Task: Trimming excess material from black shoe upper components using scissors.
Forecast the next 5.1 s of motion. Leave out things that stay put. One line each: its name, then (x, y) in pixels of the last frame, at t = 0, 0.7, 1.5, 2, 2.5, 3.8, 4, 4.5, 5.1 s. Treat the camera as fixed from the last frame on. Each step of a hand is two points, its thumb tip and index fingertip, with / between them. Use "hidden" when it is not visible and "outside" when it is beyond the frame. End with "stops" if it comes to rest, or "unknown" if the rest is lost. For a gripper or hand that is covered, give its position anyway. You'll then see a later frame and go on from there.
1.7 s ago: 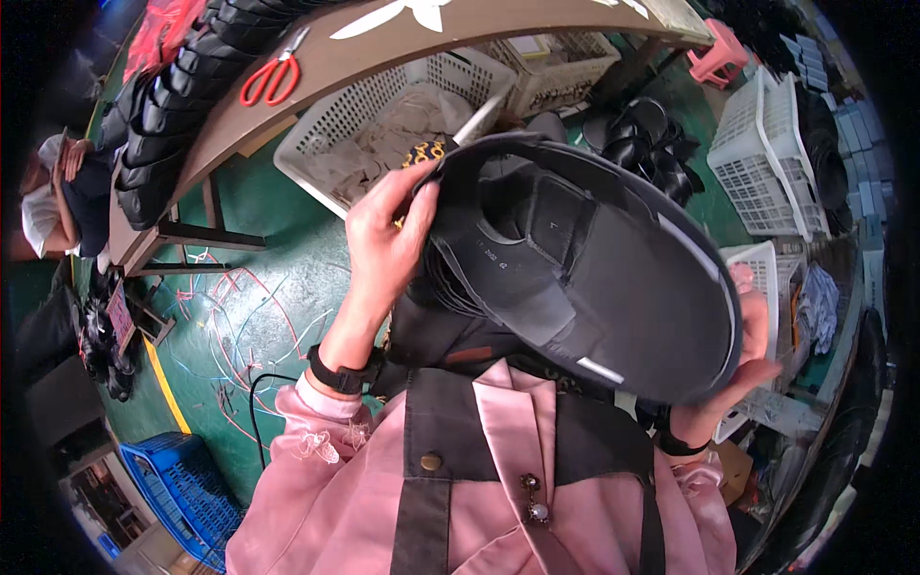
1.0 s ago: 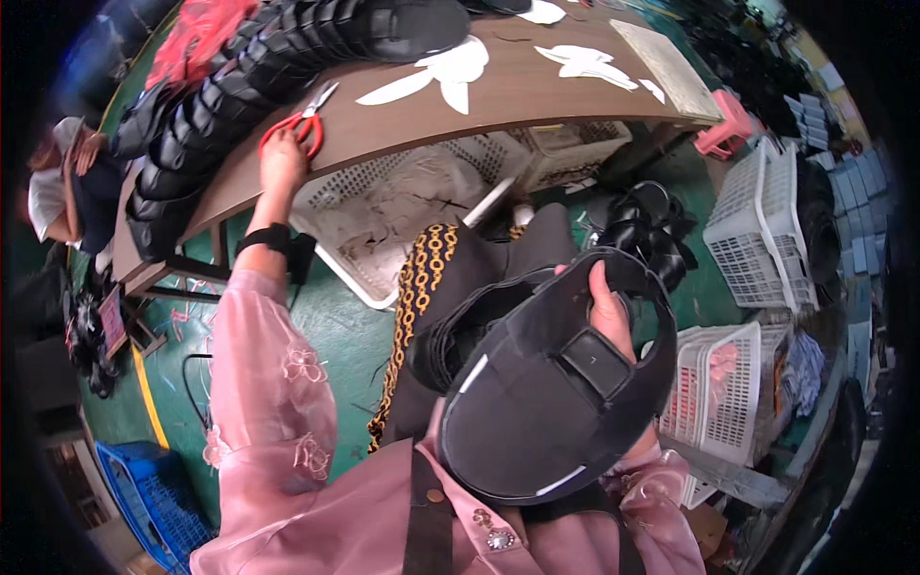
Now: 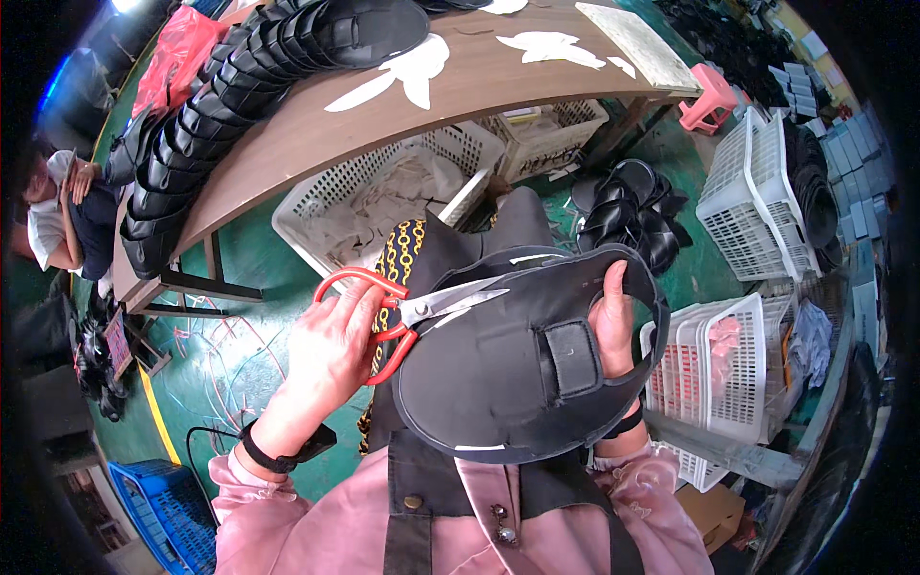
red-handled scissors: (408, 312) (427, 317) (415, 321) (418, 324) (411, 319) (403, 326) (406, 323) (416, 325) (466, 334)
black shoe upper: (529, 356) (513, 364) (503, 366) (502, 361) (496, 358) (488, 364) (489, 364) (473, 388) (518, 413)
left hand: (376, 333)/(387, 284) (382, 337)/(397, 291) (370, 341)/(388, 296) (380, 346)/(390, 306) (362, 337)/(381, 294) (351, 343)/(370, 298) (354, 339)/(373, 293) (370, 334)/(389, 300) (465, 364)/(462, 343)
right hand: (625, 263)/(586, 254) (605, 274)/(558, 266) (599, 274)/(552, 268) (595, 271)/(545, 264) (584, 277)/(538, 269) (580, 285)/(532, 270) (572, 285)/(532, 272) (507, 316)/(486, 305) (500, 342)/(484, 325)

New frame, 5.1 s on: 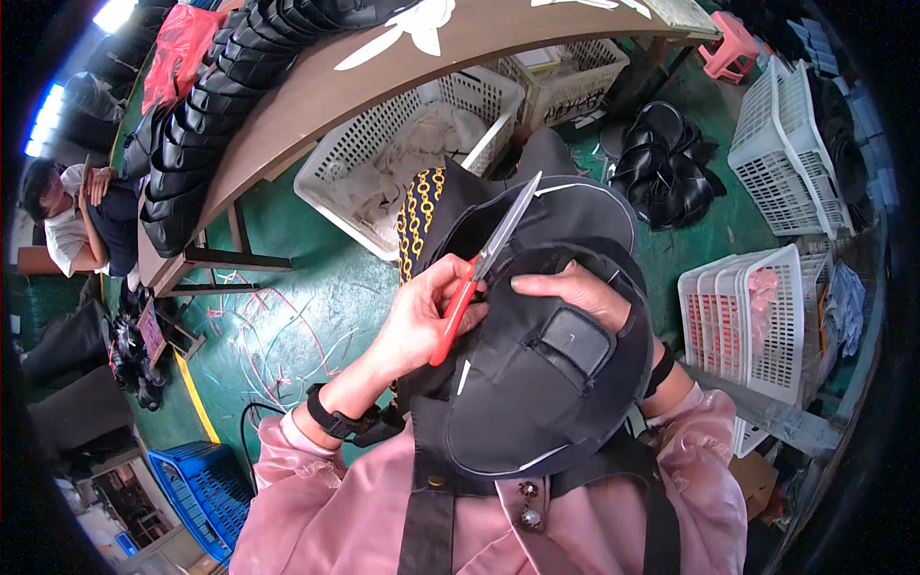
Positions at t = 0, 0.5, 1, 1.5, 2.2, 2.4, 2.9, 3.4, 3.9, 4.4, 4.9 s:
red-handled scissors: (477, 273) (451, 262) (474, 269) (317, 278) (433, 336) (432, 336) (437, 328) (433, 326) (428, 329) (430, 330) (436, 326)
black shoe upper: (546, 362) (541, 370) (548, 383) (553, 398) (548, 393) (550, 393) (541, 393) (525, 394) (521, 398) (517, 397) (507, 395)
left hand: (484, 311)/(480, 288) (476, 312)/(466, 284) (484, 320)/(480, 287) (313, 294)/(305, 276) (398, 360)/(399, 319) (396, 362)/(400, 320) (408, 354)/(404, 318) (398, 347)/(398, 313) (391, 353)/(397, 319) (391, 347)/(394, 306) (400, 351)/(405, 319)
right hand: (520, 283)/(502, 268) (530, 287)/(503, 269) (510, 330)/(493, 303) (526, 314)/(506, 327) (577, 280)/(550, 275) (577, 282)/(552, 274) (566, 281)/(544, 268) (547, 296)/(529, 285) (572, 281)/(543, 275) (576, 277)/(547, 273) (562, 277)/(522, 281)

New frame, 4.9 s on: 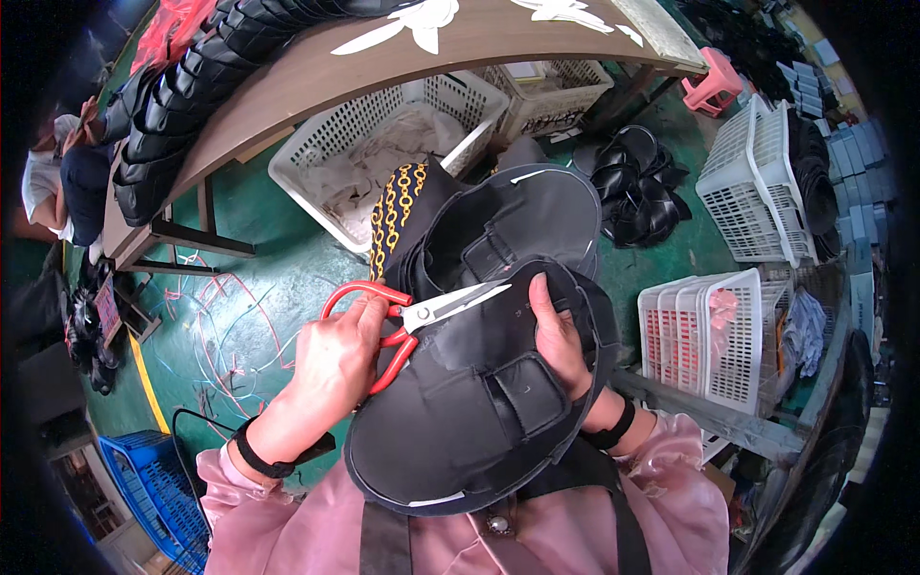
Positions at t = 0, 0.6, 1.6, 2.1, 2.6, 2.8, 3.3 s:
red-handled scissors: (411, 316) (421, 321) (356, 230) (561, 192) (484, 164) (444, 105) (282, 78)
black shoe upper: (482, 388) (471, 393) (604, 371) (581, 393) (577, 370) (584, 344) (635, 272)
left hand: (372, 340)/(380, 307) (399, 344)/(394, 319) (383, 261)/(381, 249) (522, 233)/(509, 224) (502, 224)/(489, 224) (471, 186)/(459, 188) (286, 97)/(271, 104)
right hand: (542, 274)/(502, 276) (527, 284)/(487, 288) (499, 276)/(469, 279) (505, 295)/(491, 301) (498, 268)/(479, 263) (518, 247)/(518, 243) (532, 217)/(533, 202)

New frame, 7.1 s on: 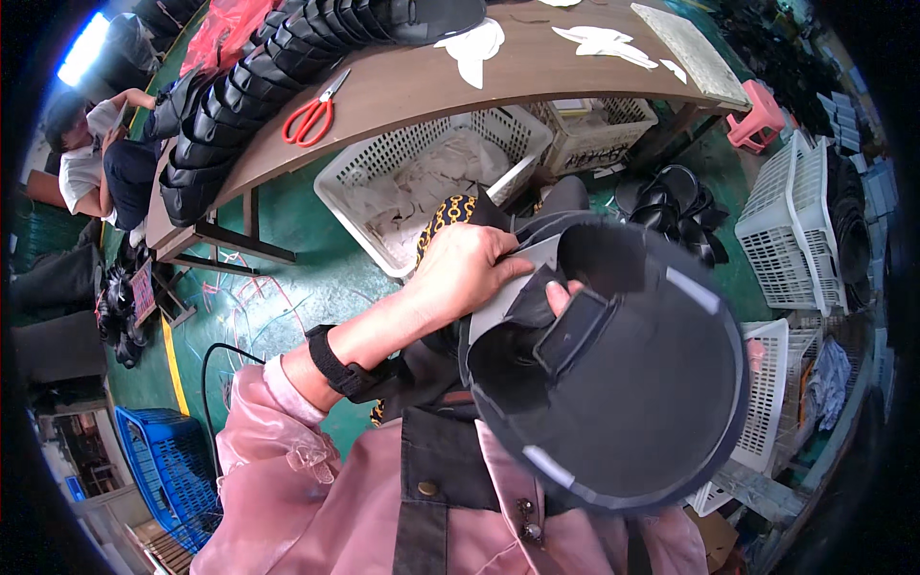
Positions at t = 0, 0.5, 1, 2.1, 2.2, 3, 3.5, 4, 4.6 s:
black shoe upper: (607, 367) (590, 371) (572, 367) (689, 315) (709, 260) (384, 7) outside (384, 78) (393, 75)
white curved insert piece: (515, 285) (528, 275) (519, 265) hidden hidden hidden hidden hidden hidden
left hand: (528, 265)/(502, 261) (535, 267)/(508, 260) (508, 277)/(481, 271) (549, 288)/(586, 269) (559, 259)/(577, 241) (348, 10)/(345, 14) (396, 8)/(392, 10) (368, 122)/(368, 114) (224, 187)/(170, 200)

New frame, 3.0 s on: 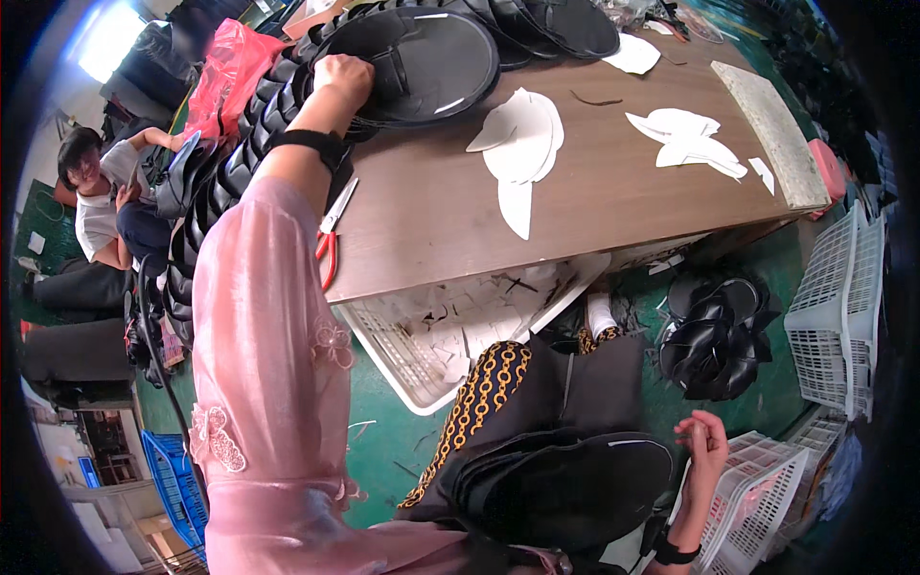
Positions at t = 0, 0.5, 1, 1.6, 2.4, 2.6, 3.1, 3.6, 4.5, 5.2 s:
red-handled scissors: (329, 233) (329, 233) (329, 233) (329, 233) (329, 233) (329, 233) (306, 240) (304, 210) (549, 178) (549, 178)
black shoe upper: (410, 68) (444, 48) (405, 195) (415, 194) (415, 194) (415, 194) (415, 194) (415, 194) (403, 188) (413, 190)
black shoe upper: (572, 489) (572, 489) (572, 489) (572, 489) (572, 489) (572, 489) (572, 489) (572, 489) (572, 489) (606, 494)
long stack of nested black shoe uppers: (252, 151) (252, 151) (252, 151) (249, 188) (360, 94) (342, 94) (325, 103) stops
pile of white insert pieces: (519, 148) (519, 148) (519, 148) (519, 148) (519, 148) (519, 148) (519, 148) (532, 153) (630, 194) (630, 194)
left hand: (359, 79)/(357, 83) (415, 92)/(411, 93) (385, 265)/(386, 251) (236, 302)/(183, 307) (277, 197)/(230, 184) (267, 213)/(224, 193) (304, 272)/(298, 248) (317, 276)/(303, 234) (421, 265)/(428, 236) (506, 489)/(514, 462)
right hand: (696, 425)/(694, 414) (668, 483)/(674, 455) (691, 456)/(703, 421) (411, 134)/(438, 77) (456, 62)/(454, 40) (461, 79)/(467, 47) (611, 227)/(602, 188) (512, 156)/(513, 127) (685, 361)/(687, 322) (706, 528)/(714, 496)

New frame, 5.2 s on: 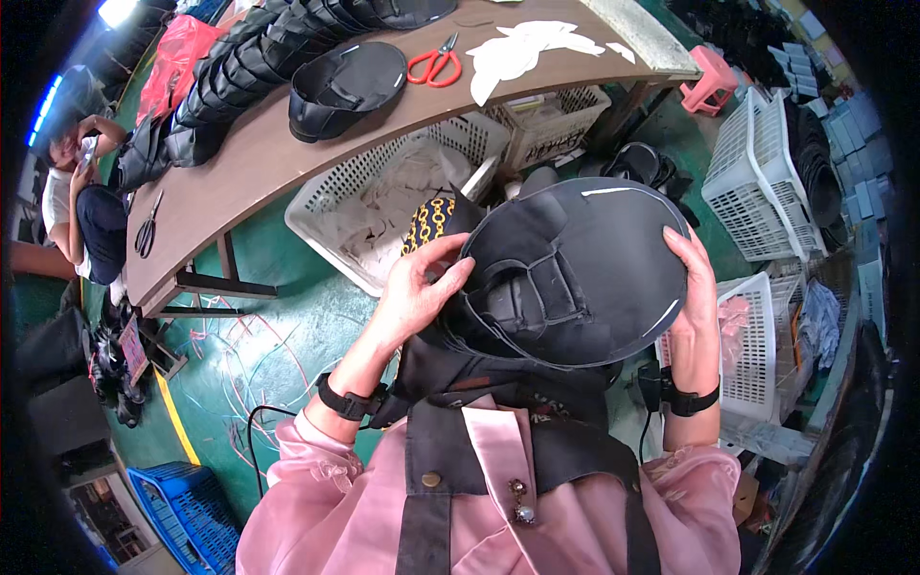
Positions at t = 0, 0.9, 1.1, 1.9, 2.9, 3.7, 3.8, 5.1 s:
red-handled scissors: (440, 59) (440, 59) (441, 55) (485, 186) (458, 214) (458, 222) (459, 222) (447, 218)
black shoe upper: (568, 273) (643, 176) (653, 173) (661, 182) (616, 204) (618, 225) (619, 225) (547, 227)
left hand: (470, 264)/(468, 246) (476, 112)/(472, 117) (436, 76)/(430, 70) (448, 230)/(454, 177) (427, 251)/(427, 197) (424, 272)/(426, 210) (424, 271)/(426, 209) (471, 246)/(445, 214)
right hand: (668, 232)/(657, 211) (618, 179)/(573, 168) (628, 172)/(584, 160) (632, 185)/(579, 168) (571, 217)/(513, 210) (557, 226)/(494, 211) (555, 225)/(494, 212) (522, 260)/(488, 258)

